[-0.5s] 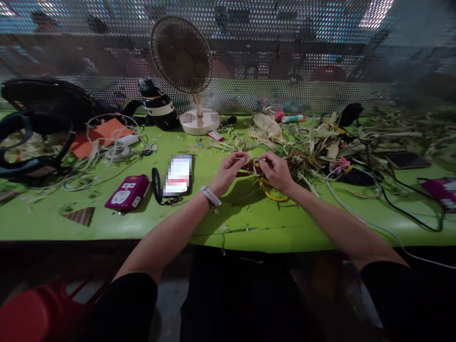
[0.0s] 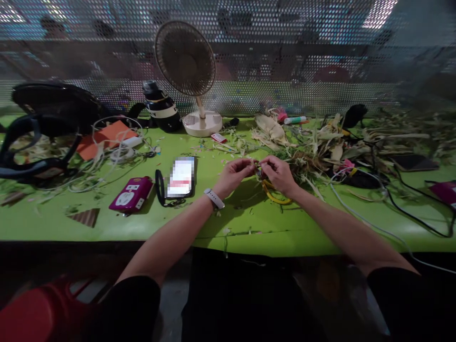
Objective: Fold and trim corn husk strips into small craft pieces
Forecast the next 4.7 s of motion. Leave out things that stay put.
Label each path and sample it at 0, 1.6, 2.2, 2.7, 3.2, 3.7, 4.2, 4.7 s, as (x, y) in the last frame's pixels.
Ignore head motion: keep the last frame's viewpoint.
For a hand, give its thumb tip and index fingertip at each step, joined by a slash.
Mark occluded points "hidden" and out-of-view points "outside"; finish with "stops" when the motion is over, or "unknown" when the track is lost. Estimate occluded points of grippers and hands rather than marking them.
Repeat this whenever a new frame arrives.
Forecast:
pale knotted corn husk strip: (257, 168) (239, 237) (249, 205) (257, 176) (252, 172) (252, 171) (242, 162) (242, 165)
left hand: (257, 166)/(255, 162) (247, 230)/(253, 231) (252, 204)/(254, 206) (262, 174)/(258, 171) (261, 176)/(255, 171) (259, 176)/(255, 170) (246, 160)/(243, 155) (244, 162)/(243, 163)
right hand: (260, 165)/(260, 168) (136, 136)/(142, 134) (337, 115)/(314, 134) (267, 154)/(271, 160) (257, 170)/(262, 178) (259, 171)/(261, 177) (275, 151)/(279, 157) (270, 154)/(271, 157)

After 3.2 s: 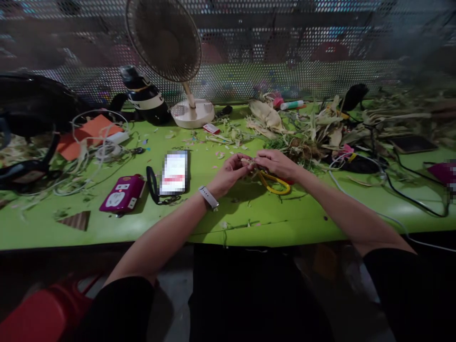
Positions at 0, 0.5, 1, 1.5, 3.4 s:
pale knotted corn husk strip: (247, 163) (248, 162) (237, 154) (237, 157) (238, 169)
left hand: (257, 167)/(250, 162) (255, 167)/(250, 162) (240, 151)/(237, 146) (239, 154)/(237, 154) (238, 158)/(238, 162)
right hand: (252, 161)/(258, 169) (254, 162)/(257, 168) (271, 140)/(275, 146) (266, 144)/(266, 146) unknown

